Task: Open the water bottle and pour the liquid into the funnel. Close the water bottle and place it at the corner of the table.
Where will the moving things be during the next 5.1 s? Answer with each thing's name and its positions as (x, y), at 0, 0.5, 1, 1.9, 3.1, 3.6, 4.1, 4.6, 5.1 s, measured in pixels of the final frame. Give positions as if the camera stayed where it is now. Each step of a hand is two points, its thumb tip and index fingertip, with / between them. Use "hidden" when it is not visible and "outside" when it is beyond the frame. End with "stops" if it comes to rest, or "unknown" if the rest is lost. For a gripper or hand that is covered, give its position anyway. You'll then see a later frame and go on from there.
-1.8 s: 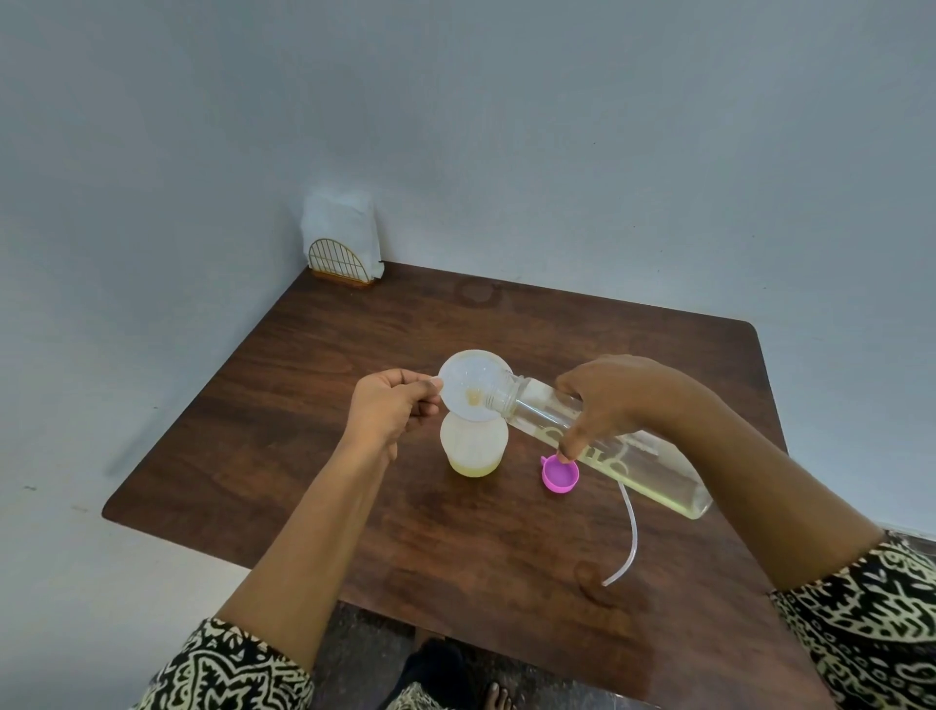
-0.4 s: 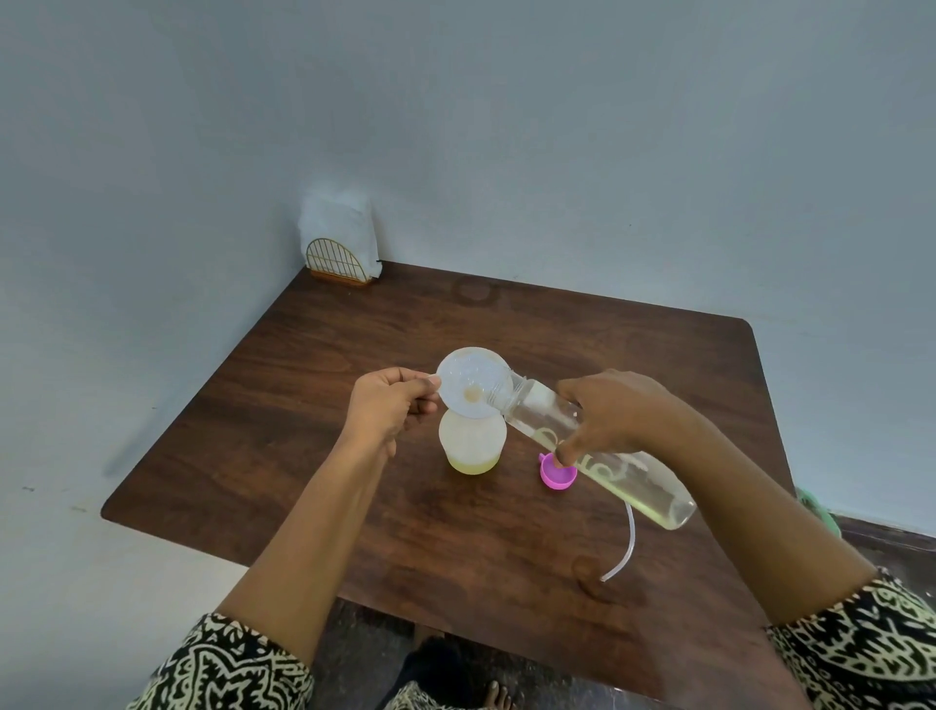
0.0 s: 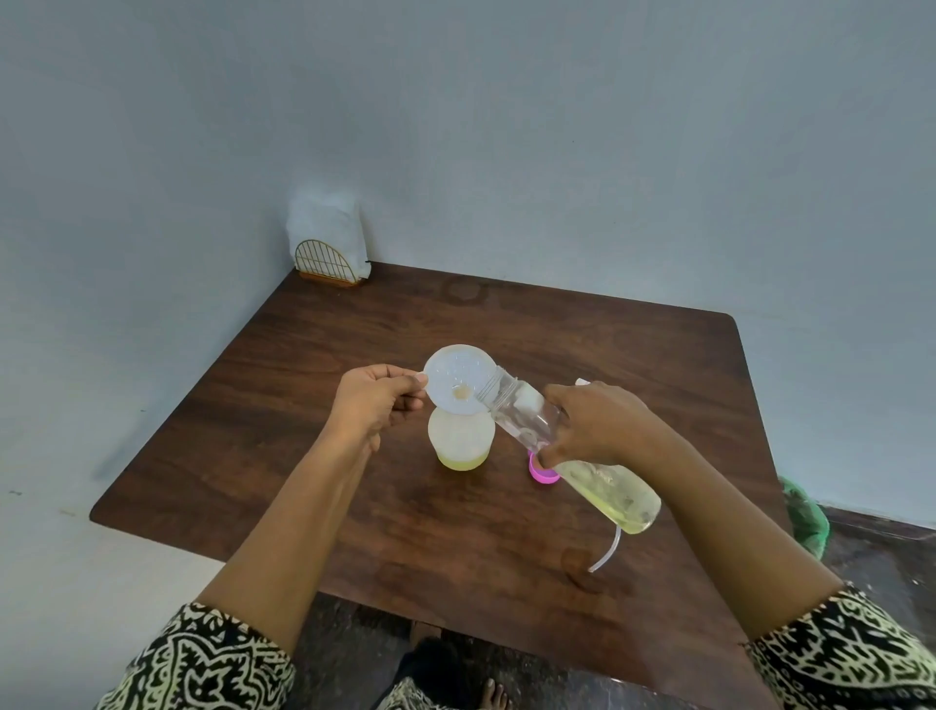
clear water bottle: (570, 447) (573, 446) (576, 440) (578, 432) (552, 420) (489, 263) (376, 156) (349, 179) (380, 263)
left hand: (423, 381)/(422, 380) (422, 382)/(421, 381) (422, 378)/(421, 378) (422, 378)/(421, 379) (422, 374)/(421, 374) (411, 291)/(371, 262) (395, 167)/(369, 126) (382, 174)/(342, 147) (411, 269)/(379, 242)
right hand: (532, 457)/(556, 420) (531, 455)/(553, 416) (531, 451)/(545, 406) (535, 444)/(553, 406) (528, 440)/(536, 385) (450, 277)/(470, 213) (332, 148)/(363, 112) (534, 339)/(526, 333) (537, 489)/(542, 432)

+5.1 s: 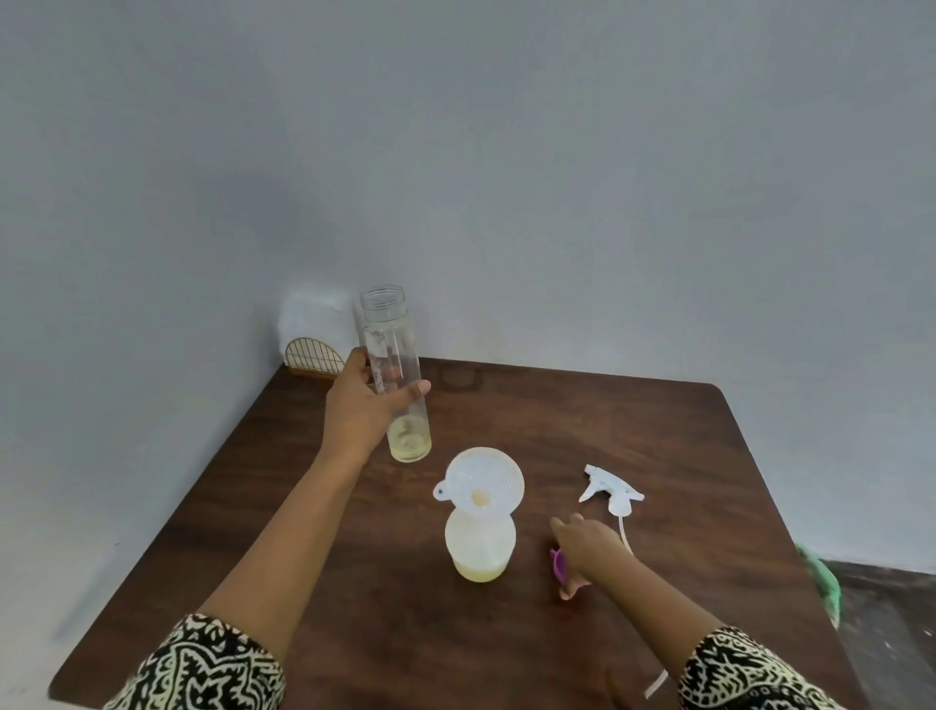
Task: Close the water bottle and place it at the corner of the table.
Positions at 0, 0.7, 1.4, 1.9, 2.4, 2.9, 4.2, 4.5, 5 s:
clear water bottle: (396, 378) (367, 380) (331, 374) (330, 385) (332, 383) (328, 382) (323, 382) (327, 377) (318, 379)
pink bottle cap: (562, 567) (399, 275) (308, 275) (321, 293) (322, 290) (324, 291) (314, 285) (327, 280) (313, 285)
left hand: (429, 383)/(393, 355) (402, 391)/(366, 356) (373, 372)/(333, 340) (370, 383)/(336, 352) (372, 389)/(344, 355) (369, 384)/(339, 353) (363, 379)/(322, 343) (367, 373)/(335, 346) (357, 372)/(322, 344)
right hand: (566, 597)/(560, 528) (382, 265)/(400, 269) (321, 307)/(297, 260) (283, 282)/(361, 277) (357, 312)/(305, 285) (297, 247)/(377, 284) (339, 320)/(297, 289) (279, 239)/(389, 293) (313, 220)/(320, 241)

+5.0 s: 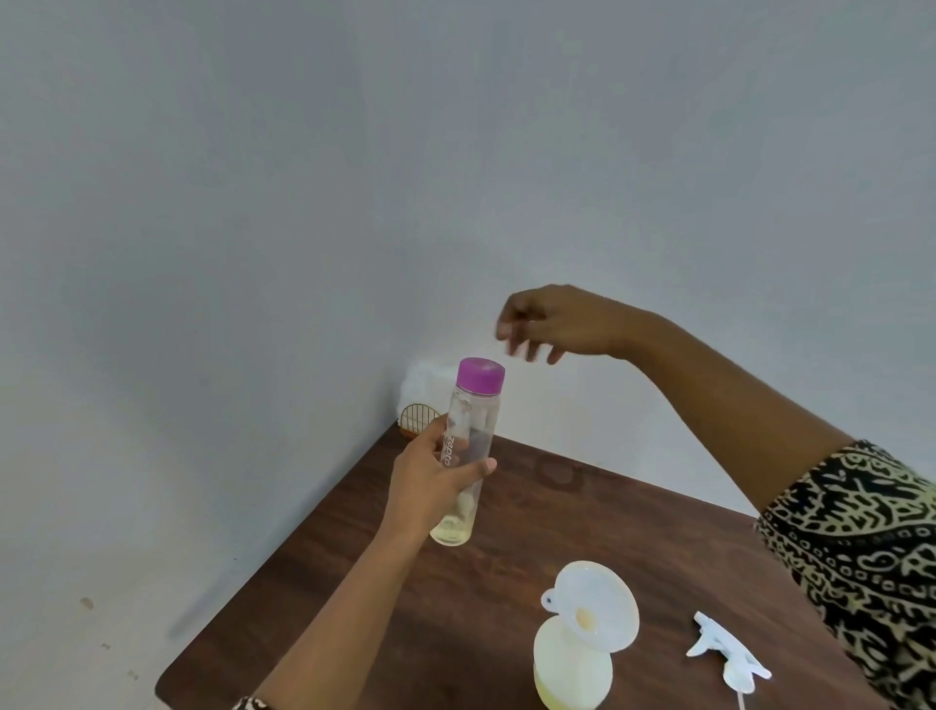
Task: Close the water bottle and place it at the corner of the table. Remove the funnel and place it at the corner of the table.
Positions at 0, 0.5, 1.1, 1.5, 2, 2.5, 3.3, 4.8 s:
clear water bottle: (465, 460) (469, 471) (466, 487) (491, 462) (517, 434) (495, 411) stops
pink bottle cap: (480, 376) (486, 388) (472, 403) (503, 396) (521, 395) (498, 376) stops
left hand: (495, 458)/(464, 424) (497, 470)/(469, 430) (505, 479)/(477, 455) (507, 461)/(490, 434) (503, 552)/(453, 511) (500, 556)/(451, 512) (512, 601)/(481, 529) (598, 676)/(562, 618)
right hand: (498, 327)/(495, 342) (485, 403)/(454, 368) (444, 418)/(463, 391) (485, 458)/(486, 424) (506, 430)/(526, 417) (485, 408)/(506, 399) (546, 499)/(527, 495) (611, 572)/(595, 574)

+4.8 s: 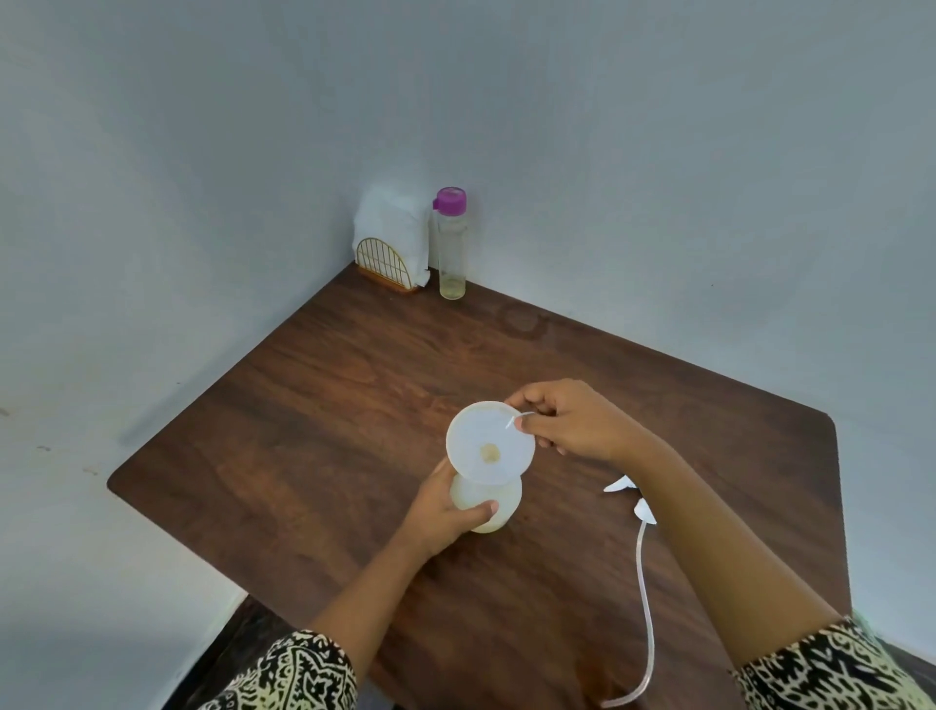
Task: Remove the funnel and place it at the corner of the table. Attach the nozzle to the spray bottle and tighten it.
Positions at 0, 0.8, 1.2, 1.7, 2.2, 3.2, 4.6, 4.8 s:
white plastic funnel: (490, 442) (487, 430) (510, 408) (499, 417) (541, 309) (519, 314) (527, 317) (527, 317)
left hand: (501, 503)/(478, 453) (500, 504)/(478, 454) (500, 506)/(481, 451) (501, 506)/(479, 451) (437, 405)/(422, 386) (455, 400)/(447, 376) (464, 561)/(474, 551) (599, 670)/(593, 631)
right hand: (516, 415)/(501, 416) (525, 408)/(505, 405) (548, 388)/(527, 385) (539, 397)/(517, 396) (567, 323)/(573, 325) (557, 335)/(548, 329) (684, 476)/(682, 489) (657, 496)/(669, 526)

